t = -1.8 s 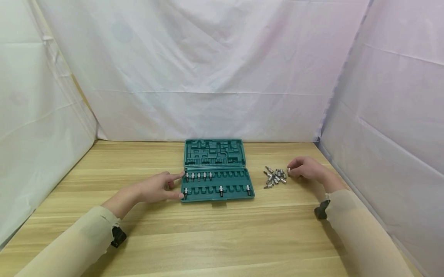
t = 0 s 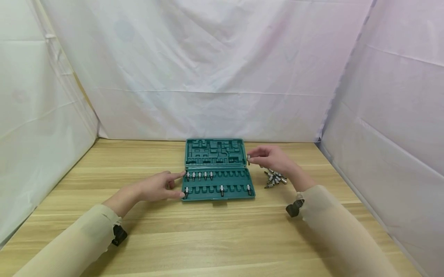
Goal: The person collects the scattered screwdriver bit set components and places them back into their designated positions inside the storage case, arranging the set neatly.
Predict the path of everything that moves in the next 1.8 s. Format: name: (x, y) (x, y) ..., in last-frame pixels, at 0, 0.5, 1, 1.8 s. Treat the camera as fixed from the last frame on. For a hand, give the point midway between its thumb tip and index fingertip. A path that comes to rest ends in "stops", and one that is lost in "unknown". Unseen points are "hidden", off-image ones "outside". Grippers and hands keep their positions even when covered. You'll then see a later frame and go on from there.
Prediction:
silver screwdriver bit socket: (248, 159) (229, 160) (221, 163) (217, 173)
right hand: (249, 158) (230, 160) (221, 163) (216, 172)

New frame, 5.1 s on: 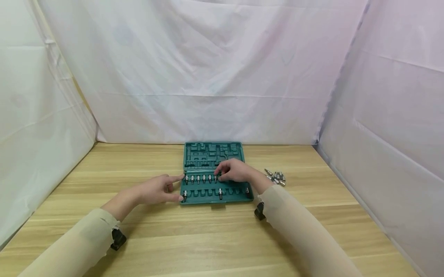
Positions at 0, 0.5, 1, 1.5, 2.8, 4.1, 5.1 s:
silver screwdriver bit socket: (282, 183) (282, 183) (282, 183) (282, 183) (285, 186) (284, 179) (266, 168)
right hand: (217, 178) (229, 168) (246, 170) (266, 174) (287, 188) (286, 182) (267, 170)

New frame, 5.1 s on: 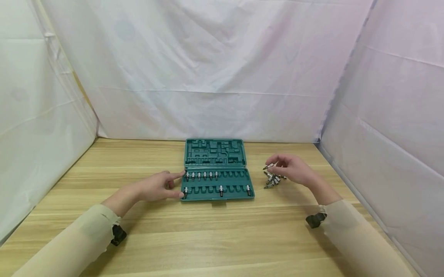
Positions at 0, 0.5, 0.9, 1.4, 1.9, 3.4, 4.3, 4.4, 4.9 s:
silver screwdriver bit socket: (268, 166) (262, 165) (255, 163) (244, 162) (233, 166) (222, 175) stops
right hand: (269, 168) (264, 165) (256, 161) (244, 160) (232, 164) (222, 174) stops

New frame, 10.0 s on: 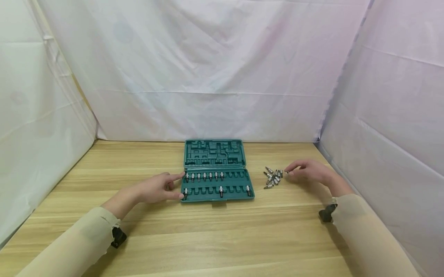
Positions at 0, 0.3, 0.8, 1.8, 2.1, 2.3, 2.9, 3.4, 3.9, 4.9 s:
silver screwdriver bit socket: (286, 173) (279, 170) (267, 167) (249, 162) (242, 162) (236, 164) (228, 173) stops
right hand: (290, 174) (282, 171) (271, 166) (250, 162) (242, 162) (236, 164) (228, 174) stops

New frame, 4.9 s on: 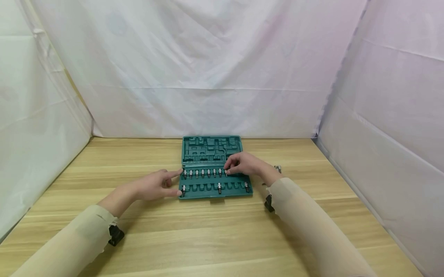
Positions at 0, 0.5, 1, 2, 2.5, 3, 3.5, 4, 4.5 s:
right hand: (226, 172) (227, 171) (227, 172) (235, 162) (256, 161) (275, 164) (284, 167) stops

